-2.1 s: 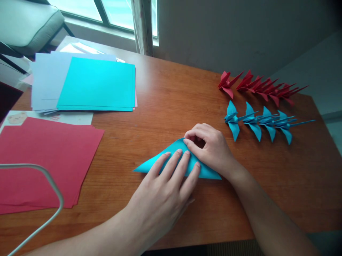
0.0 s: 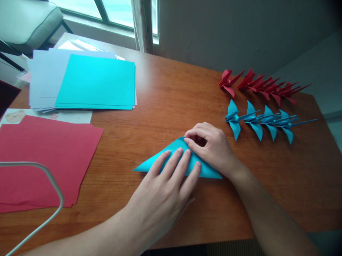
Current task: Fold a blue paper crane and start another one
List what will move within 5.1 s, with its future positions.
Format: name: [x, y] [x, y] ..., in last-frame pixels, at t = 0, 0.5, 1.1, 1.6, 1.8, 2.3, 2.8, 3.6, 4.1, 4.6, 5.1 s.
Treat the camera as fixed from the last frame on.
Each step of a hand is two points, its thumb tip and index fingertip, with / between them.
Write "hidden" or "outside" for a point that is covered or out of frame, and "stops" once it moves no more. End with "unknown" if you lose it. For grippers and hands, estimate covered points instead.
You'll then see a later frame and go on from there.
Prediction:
blue origami paper sheet: [180, 161] [180, 161] [180, 160] [180, 160] [180, 161] [184, 161] [184, 161] [181, 162] [182, 161] [184, 164] [186, 165]
left hand: [193, 192]/[199, 164] [193, 192]/[198, 165] [193, 192]/[199, 165] [194, 192]/[199, 164] [195, 194]/[192, 163] [172, 165]/[188, 163] [171, 164]/[187, 165] [182, 167]/[187, 164] [180, 165]/[187, 162] [181, 166]/[186, 163] [188, 173]/[190, 163]
right hand: [188, 138]/[186, 142] [189, 138]/[186, 142] [189, 138]/[188, 139] [188, 140]/[184, 140] [186, 144]/[184, 141] [191, 145]/[184, 143] [192, 147]/[186, 144] [177, 175]/[182, 146] [204, 174]/[197, 144] [204, 170]/[208, 161] [189, 173]/[198, 158]

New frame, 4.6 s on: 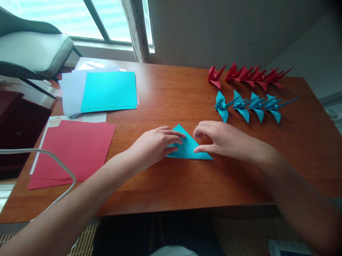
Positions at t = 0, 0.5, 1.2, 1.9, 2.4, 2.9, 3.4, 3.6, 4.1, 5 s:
blue origami paper sheet: [180, 146] [182, 148] [181, 148] [179, 146] [181, 146] [181, 119] [182, 131] [180, 137] [178, 137] [203, 103]
left hand: [178, 148]/[183, 146] [184, 153]/[185, 146] [180, 154]/[179, 142] [136, 152]/[134, 135] [166, 162]/[175, 153] [168, 135]/[169, 135] [180, 114]/[178, 116] [175, 101]/[173, 106] [170, 97]/[168, 102] [191, 124]/[185, 136]
right hand: [197, 149]/[199, 142] [186, 155]/[192, 142] [186, 154]/[194, 143] [187, 156]/[195, 144] [186, 149]/[196, 144] [225, 99]/[204, 106] [192, 125]/[192, 129] [188, 130]/[190, 134] [187, 131]/[189, 136] [215, 105]/[215, 109]

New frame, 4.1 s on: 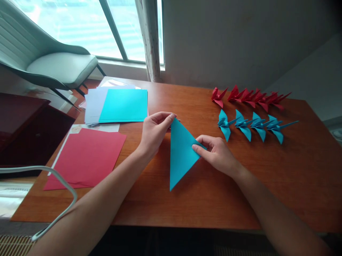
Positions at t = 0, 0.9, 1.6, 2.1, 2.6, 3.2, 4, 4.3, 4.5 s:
blue origami paper sheet: [183, 151] [207, 122] [199, 129] [197, 142] [181, 138] [180, 143] [174, 142] stops
left hand: [179, 116]/[176, 118] [196, 141]/[190, 151] [200, 149]/[193, 126] [199, 140]/[199, 140] [161, 130]/[164, 123] [184, 151]/[191, 140] [174, 158]/[178, 138] [166, 151]/[171, 144] [167, 152]/[172, 145]
right hand: [192, 146]/[194, 151] [218, 124]/[218, 128] [209, 132]/[212, 141] [201, 147]/[203, 153] [204, 137]/[211, 145] [204, 140]/[207, 145] [185, 163]/[179, 148] [188, 157]/[182, 149] [191, 153]/[184, 148]

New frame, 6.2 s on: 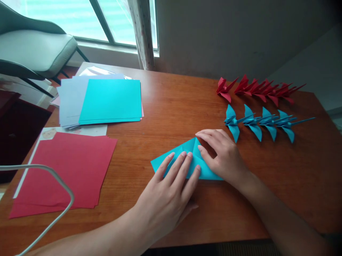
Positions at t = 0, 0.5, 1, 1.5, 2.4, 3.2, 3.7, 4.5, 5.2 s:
blue origami paper sheet: [188, 162] [193, 163] [195, 164] [187, 164] [188, 168] [189, 176] [187, 173] stops
left hand: [197, 203]/[200, 169] [185, 178]/[191, 151] [190, 192]/[197, 187] [188, 187]/[200, 180] [184, 166]/[187, 148] [184, 175]/[192, 157] [191, 191]/[199, 177] stops
right hand: [202, 146]/[195, 137] [204, 144]/[200, 132] [208, 140]/[202, 133] [195, 156]/[188, 148] [193, 161]/[188, 143] [195, 157]/[188, 148] [197, 154]/[190, 146] [197, 154]/[191, 154] [199, 152]/[194, 153]

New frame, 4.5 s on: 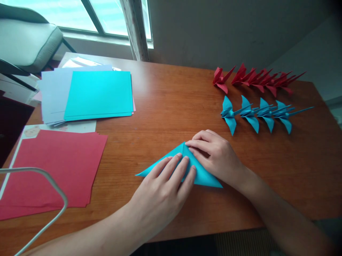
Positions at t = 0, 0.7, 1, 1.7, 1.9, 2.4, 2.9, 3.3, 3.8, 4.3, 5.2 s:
blue origami paper sheet: [181, 168] [181, 169] [181, 169] [182, 170] [182, 170] [182, 172] [183, 171] [189, 177] [186, 190] [186, 186] [185, 185]
left hand: [185, 185]/[193, 170] [184, 185]/[192, 170] [184, 186]/[193, 170] [186, 188]/[195, 171] [187, 187]/[195, 171] [187, 187]/[195, 172] [187, 188]/[196, 172] [189, 186]/[190, 161] [183, 170]/[180, 176] [183, 167]/[180, 172] [183, 168]/[178, 173]
right hand: [192, 148]/[186, 148] [194, 146]/[189, 148] [197, 151]/[192, 132] [198, 160]/[192, 128] [196, 158]/[191, 128] [193, 150]/[189, 148] [191, 149]/[190, 153] [188, 155]/[188, 158] [185, 166]/[187, 169] [185, 164]/[185, 166] [186, 163]/[185, 168]

